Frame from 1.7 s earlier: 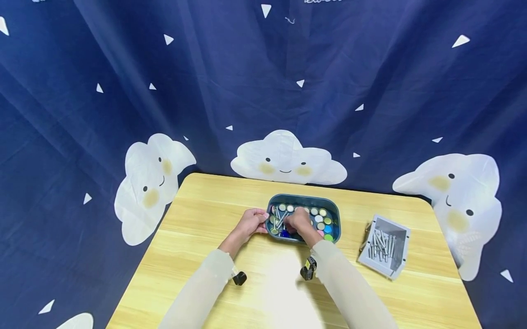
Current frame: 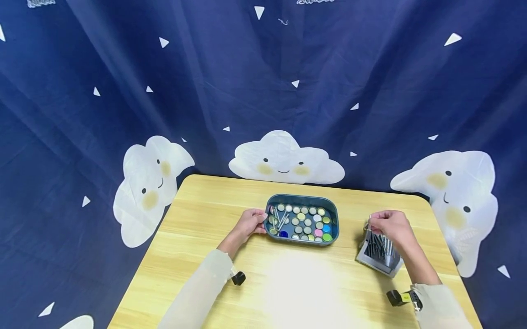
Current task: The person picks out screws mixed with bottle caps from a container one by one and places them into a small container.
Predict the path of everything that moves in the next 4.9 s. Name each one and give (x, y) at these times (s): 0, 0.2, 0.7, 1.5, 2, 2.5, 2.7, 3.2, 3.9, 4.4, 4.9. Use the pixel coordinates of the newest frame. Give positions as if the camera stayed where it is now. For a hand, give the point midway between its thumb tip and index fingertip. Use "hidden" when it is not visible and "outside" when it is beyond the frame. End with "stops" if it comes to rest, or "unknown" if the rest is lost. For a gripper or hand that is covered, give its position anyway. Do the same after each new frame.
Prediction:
silver screw: (368, 225) (374, 228) (374, 235) hidden hidden hidden hidden hidden hidden hidden hidden
right hand: (369, 223) (378, 229) (381, 238) (381, 238) (373, 226) (331, 212) (313, 213) (293, 220) (285, 222) stops

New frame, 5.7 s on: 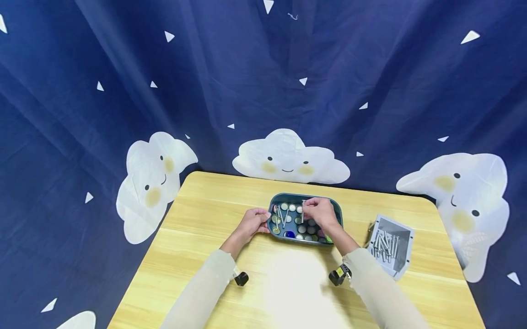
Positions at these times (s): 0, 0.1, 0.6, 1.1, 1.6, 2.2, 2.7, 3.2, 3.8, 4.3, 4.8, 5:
long silver screw: (303, 211) (308, 211) (340, 208) (375, 222) (387, 236) (380, 241) hidden hidden hidden hidden hidden hidden
right hand: (303, 209) (308, 208) (340, 203) (374, 217) (390, 236) (385, 243) (385, 241) (384, 233) (349, 212) (301, 212) (288, 218) (286, 218)

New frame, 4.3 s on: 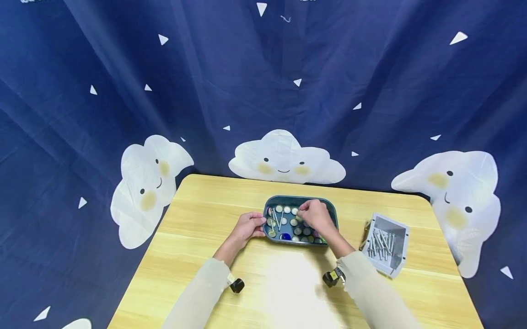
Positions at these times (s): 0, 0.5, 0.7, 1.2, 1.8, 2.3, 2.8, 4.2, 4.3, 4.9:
long silver screw: (281, 220) (281, 220) (281, 220) (280, 222) (292, 220) (322, 212) (378, 218) hidden hidden hidden
right hand: (298, 212) (286, 219) (284, 219) (282, 221) (291, 218) (321, 212) (378, 220) (377, 213) (364, 207) (292, 206)

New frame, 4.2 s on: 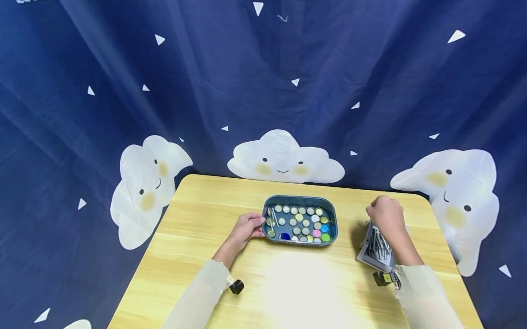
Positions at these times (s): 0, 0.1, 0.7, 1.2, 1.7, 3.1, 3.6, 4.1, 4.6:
long silver screw: (275, 217) (275, 217) (275, 217) (275, 217) (275, 217) (300, 211) (337, 209) (369, 222) (378, 237)
right hand: (375, 213) (363, 207) (291, 205) (277, 213) (277, 216) (298, 210) (337, 208) (369, 221) (383, 241)

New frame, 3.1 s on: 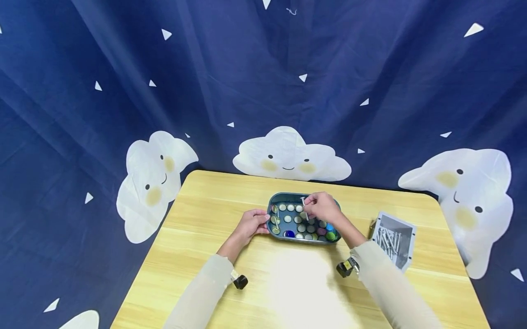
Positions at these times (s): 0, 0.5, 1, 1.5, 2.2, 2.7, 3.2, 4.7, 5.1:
long silver screw: (306, 209) (343, 208) (376, 222) (384, 237) hidden hidden hidden hidden hidden
right hand: (303, 208) (343, 207) (376, 221) (390, 241) (392, 241) (382, 218) (331, 204) (276, 222) (274, 223)

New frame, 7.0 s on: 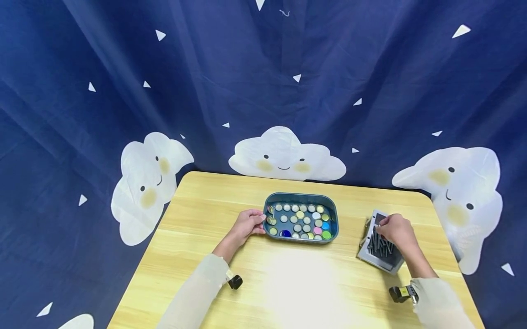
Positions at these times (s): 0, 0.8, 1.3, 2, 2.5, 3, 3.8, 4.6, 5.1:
silver screw: (271, 216) (271, 216) (271, 216) (271, 216) (271, 216) (271, 216) (271, 214) (308, 202) (365, 209)
right hand: (381, 231) (385, 230) (355, 204) (286, 204) (274, 212) (276, 212) (273, 212) (309, 203) (366, 207)

